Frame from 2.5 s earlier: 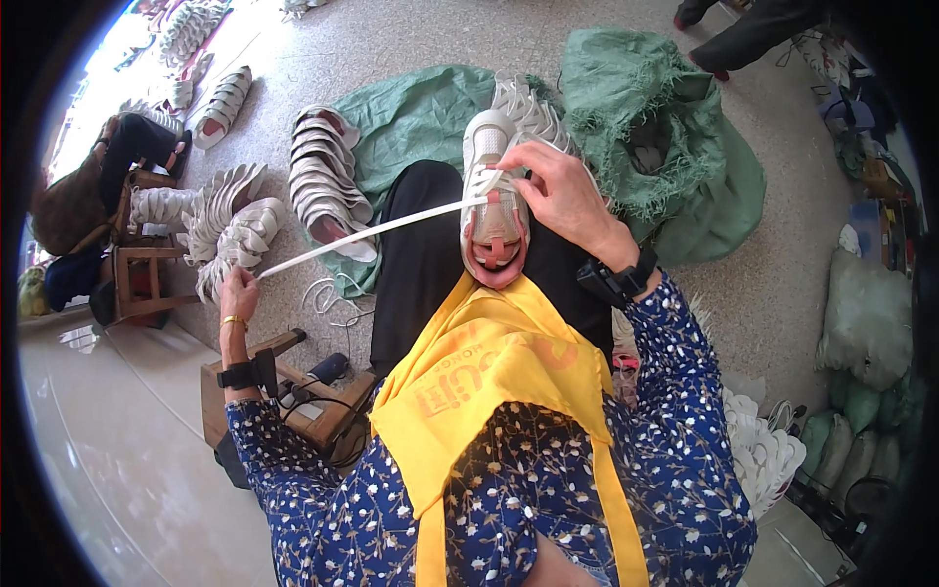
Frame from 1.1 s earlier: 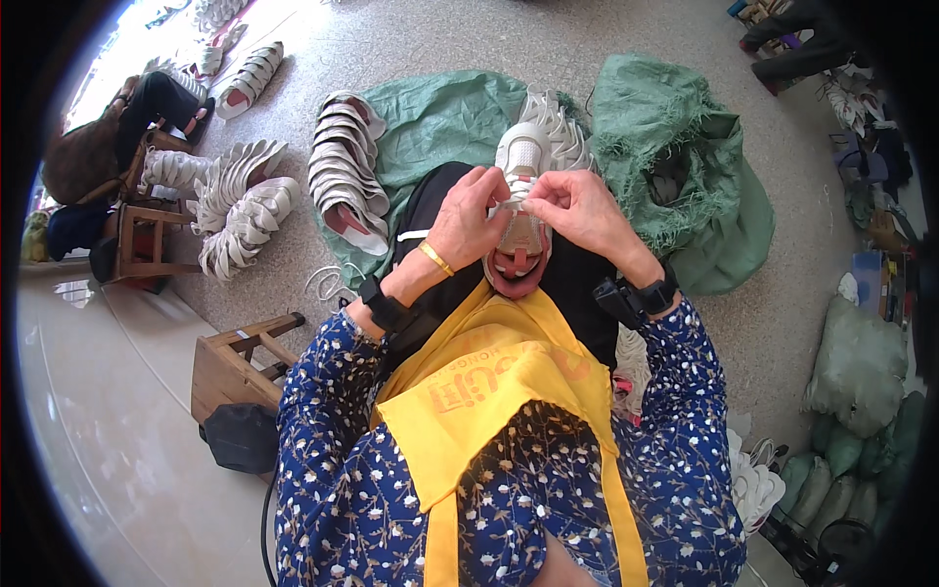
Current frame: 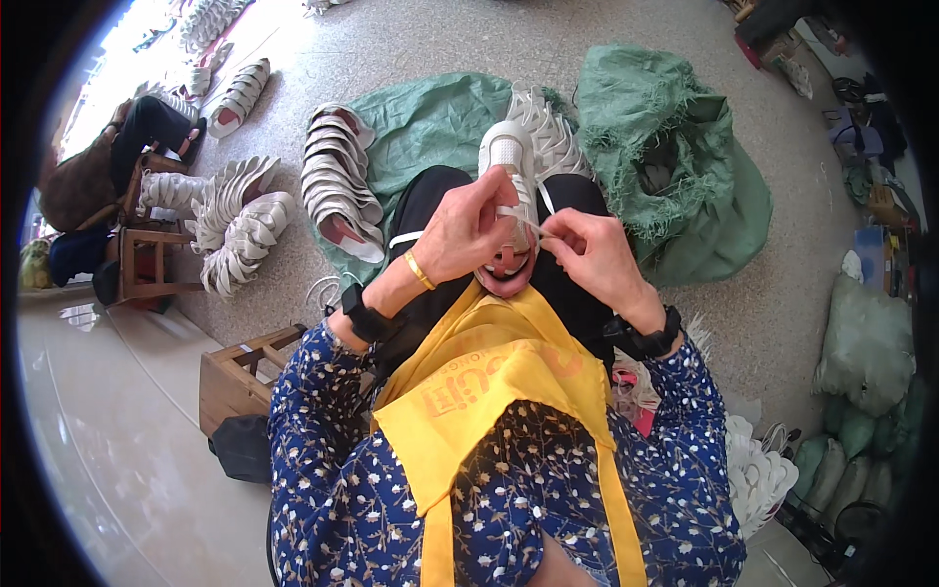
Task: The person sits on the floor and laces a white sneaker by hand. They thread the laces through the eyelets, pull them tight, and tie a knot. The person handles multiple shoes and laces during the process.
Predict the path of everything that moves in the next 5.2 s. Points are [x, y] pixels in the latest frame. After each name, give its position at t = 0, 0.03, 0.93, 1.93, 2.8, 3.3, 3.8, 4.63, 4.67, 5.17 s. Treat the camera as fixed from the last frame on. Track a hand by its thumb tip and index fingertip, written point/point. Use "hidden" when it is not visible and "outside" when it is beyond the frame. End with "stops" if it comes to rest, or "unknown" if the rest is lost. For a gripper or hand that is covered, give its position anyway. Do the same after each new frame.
flat white shoelace: [521, 214] [520, 214] [503, 201] [495, 196] [497, 192] [507, 194] [505, 197] [504, 201] [504, 203] [524, 204]
left hand: [500, 217]/[506, 203] [500, 219]/[506, 205] [445, 195]/[439, 190] [500, 228]/[497, 222] [481, 214]/[475, 212] [494, 208]/[487, 205] [491, 208]/[488, 208] [451, 199]/[449, 192] [443, 192]/[441, 186] [479, 198]/[480, 190]
right hand: [550, 233]/[546, 224] [547, 232]/[542, 223] [614, 225]/[607, 225] [513, 231]/[512, 220] [516, 253]/[518, 249] [518, 255]/[519, 250] [527, 213]/[528, 206] [614, 177]/[612, 182] [623, 178]/[621, 182] [735, 220]/[731, 217]

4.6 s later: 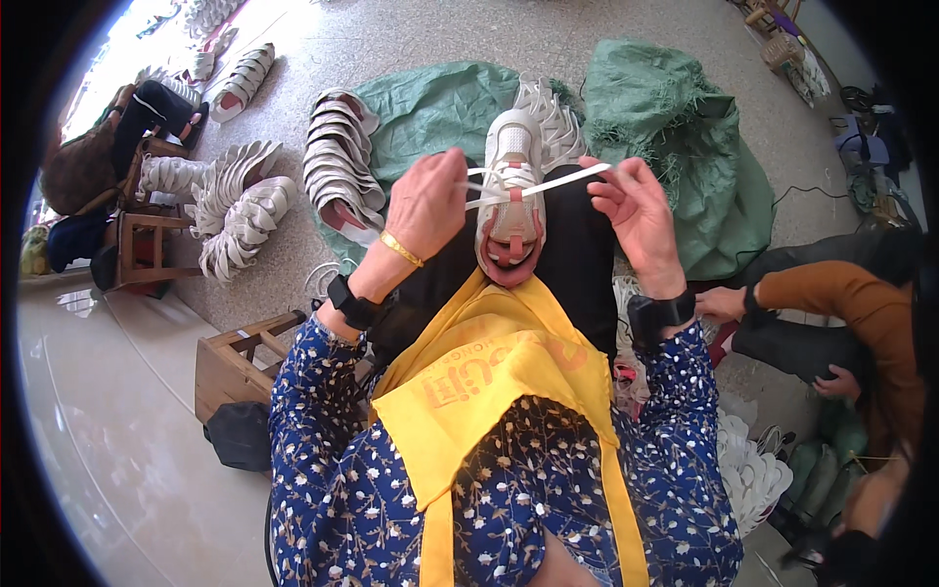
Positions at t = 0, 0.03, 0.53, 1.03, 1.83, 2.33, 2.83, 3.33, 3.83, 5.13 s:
left hand: [459, 184]/[458, 176] [452, 176]/[451, 170] [489, 184]/[490, 175] [478, 206]/[479, 200] [346, 196]/[343, 195] [273, 207]/[267, 208] [264, 132]/[262, 132] [450, 243]/[439, 242] [464, 228]/[451, 224] [486, 204]/[471, 201]
right hand: [625, 169]/[623, 173] [633, 170]/[631, 174] [740, 221]/[736, 217] [583, 205]/[585, 182] [680, 233]/[675, 224] [713, 242]/[709, 234] [684, 200]/[684, 208] [565, 213]/[561, 211] [548, 206]/[549, 203] [541, 206]/[551, 205]

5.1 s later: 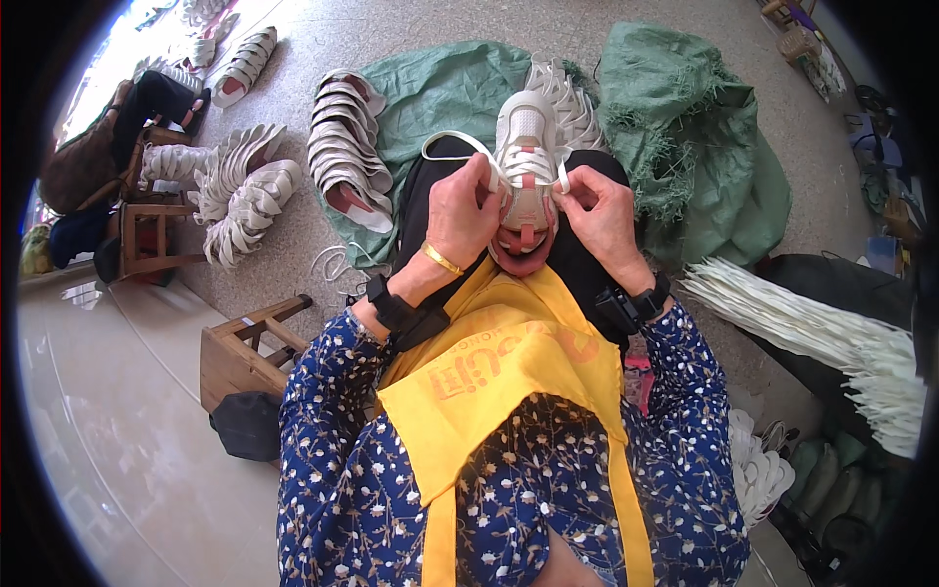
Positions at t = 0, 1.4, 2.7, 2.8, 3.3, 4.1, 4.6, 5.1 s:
left hand: [499, 186]/[483, 183] [496, 186]/[492, 176] [493, 188]/[485, 181] [496, 193]/[487, 185] [541, 206]/[542, 188] [411, 207]/[399, 212] [487, 177]/[480, 160] [485, 181]/[478, 171]
right hand: [556, 189]/[566, 189] [558, 186]/[558, 181] [576, 321]/[589, 320] [594, 292]/[606, 293] [582, 164]/[577, 171] [661, 242]/[664, 247] [558, 184]/[560, 182] [563, 186]/[564, 172]

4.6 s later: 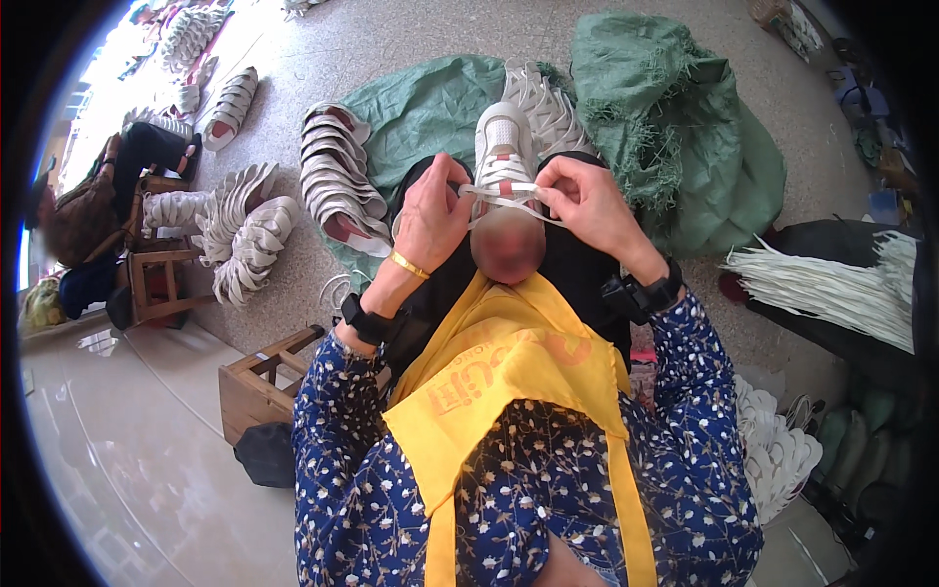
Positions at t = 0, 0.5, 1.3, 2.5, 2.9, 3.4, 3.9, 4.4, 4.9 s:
left hand: [468, 193]/[459, 177] [466, 198]/[457, 188] [467, 226]/[457, 214] [345, 252]/[341, 251] [346, 203]/[340, 205] [462, 237]/[456, 236] [460, 225]/[455, 226] [461, 216]/[457, 216] [464, 203]/[458, 204]
right hand: [539, 190]/[541, 188] [544, 192]/[544, 177] [567, 223]/[570, 212] [654, 240]/[653, 239] [635, 215]/[642, 224] [568, 198]/[564, 196] [552, 201]/[555, 199] [541, 204]/[548, 200] [545, 203]/[550, 199]

